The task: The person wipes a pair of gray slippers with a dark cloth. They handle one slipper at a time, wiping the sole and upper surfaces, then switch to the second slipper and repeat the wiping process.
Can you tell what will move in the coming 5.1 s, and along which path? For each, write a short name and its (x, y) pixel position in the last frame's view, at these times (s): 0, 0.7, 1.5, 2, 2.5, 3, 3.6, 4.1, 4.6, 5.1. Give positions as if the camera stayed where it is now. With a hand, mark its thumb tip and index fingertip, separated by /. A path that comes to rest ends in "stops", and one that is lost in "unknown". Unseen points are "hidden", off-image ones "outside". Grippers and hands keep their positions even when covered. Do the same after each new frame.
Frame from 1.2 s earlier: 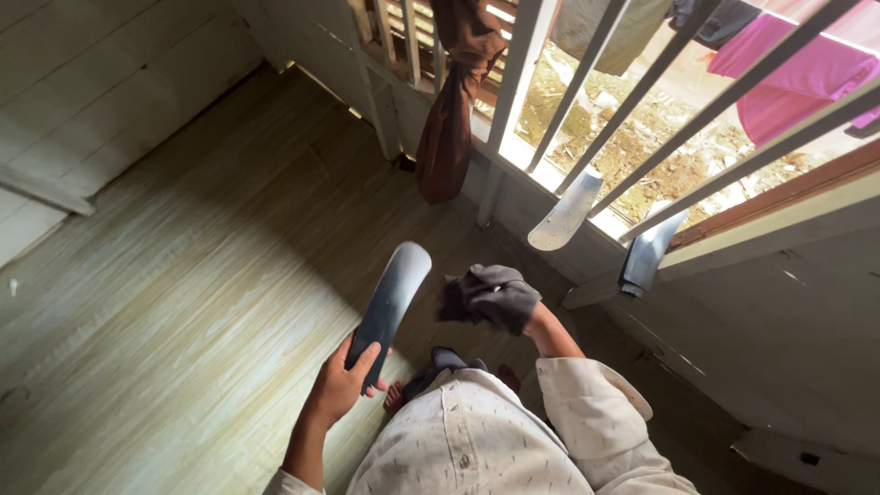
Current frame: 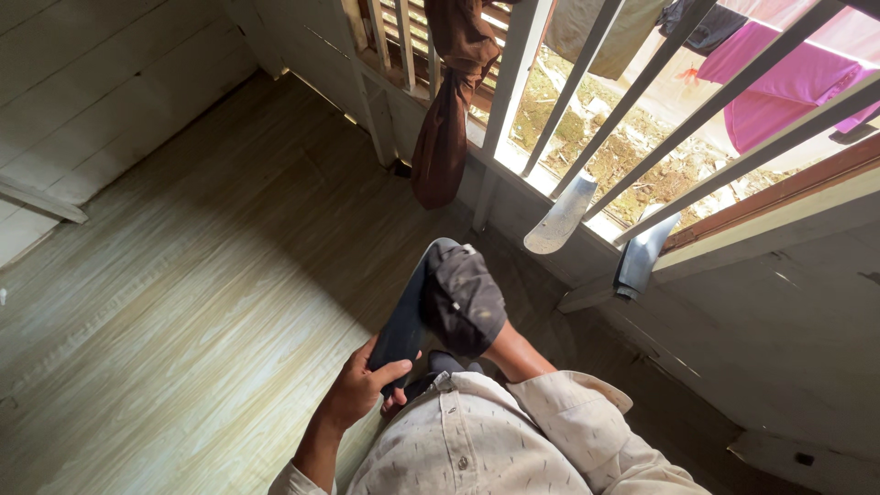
dark gray curved plastic blade: (408, 313) (413, 322) (408, 337) (414, 325) (420, 291) (419, 267) (416, 254) (411, 249) (442, 270) (434, 313)
dark gray cloth: (463, 298) (461, 305) (461, 316) (491, 297) (471, 319) (460, 340) (462, 339) (454, 343) (468, 336) (489, 319)
left hand: (409, 362)/(414, 349) (418, 358)/(422, 346) (405, 350)/(402, 334) (388, 360)/(389, 338) (394, 336)/(404, 335) (378, 309)/(387, 292) (410, 321)/(409, 313) (407, 327)/(407, 325) (417, 337)/(417, 330) (400, 375)/(404, 373)
right hand: (435, 292)/(431, 257) (435, 315)/(434, 279) (440, 313)/(437, 294) (462, 284)/(463, 273) (451, 296)/(456, 283) (403, 363)/(401, 329) (412, 341)/(413, 329) (429, 348)/(424, 335) (448, 341)/(449, 331) (476, 293)/(477, 281)

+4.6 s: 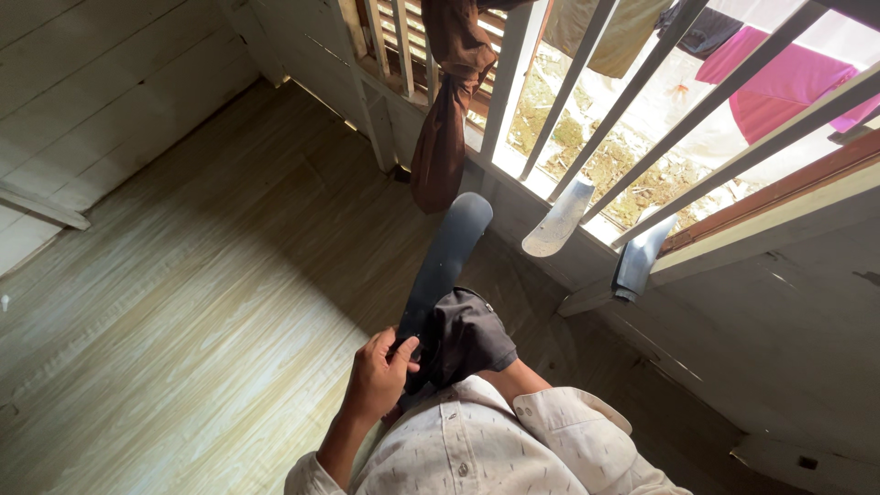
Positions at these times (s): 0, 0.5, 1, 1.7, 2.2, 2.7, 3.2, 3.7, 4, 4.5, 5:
dark gray curved plastic blade: (439, 272) (431, 315) (401, 297) (371, 315) (357, 309) (379, 296) (417, 346) (422, 358) (420, 367) (420, 366) (408, 375)
dark gray cloth: (466, 338) (487, 321) (475, 321) (466, 334) (469, 335) (462, 343) (477, 324) (486, 322) (481, 330) (475, 337) (473, 340)
left hand: (414, 340)/(415, 332) (398, 378)/(402, 375) (334, 332)/(329, 315) (385, 316)/(392, 310) (368, 313)/(376, 316) (378, 306)/(357, 296) (410, 342)/(401, 319) (412, 356)/(409, 334) (419, 345)/(412, 331) (417, 347)/(415, 345) (414, 340)/(400, 325)
right hand: (446, 344)/(447, 334) (474, 295)/(474, 284) (467, 290)/(468, 292) (446, 330)/(456, 324) (442, 341)/(445, 334) (431, 347)/(432, 338) (453, 328)/(449, 313) (451, 315)/(452, 303) (443, 329)/(437, 308) (442, 354)/(431, 334) (442, 341)/(433, 325)

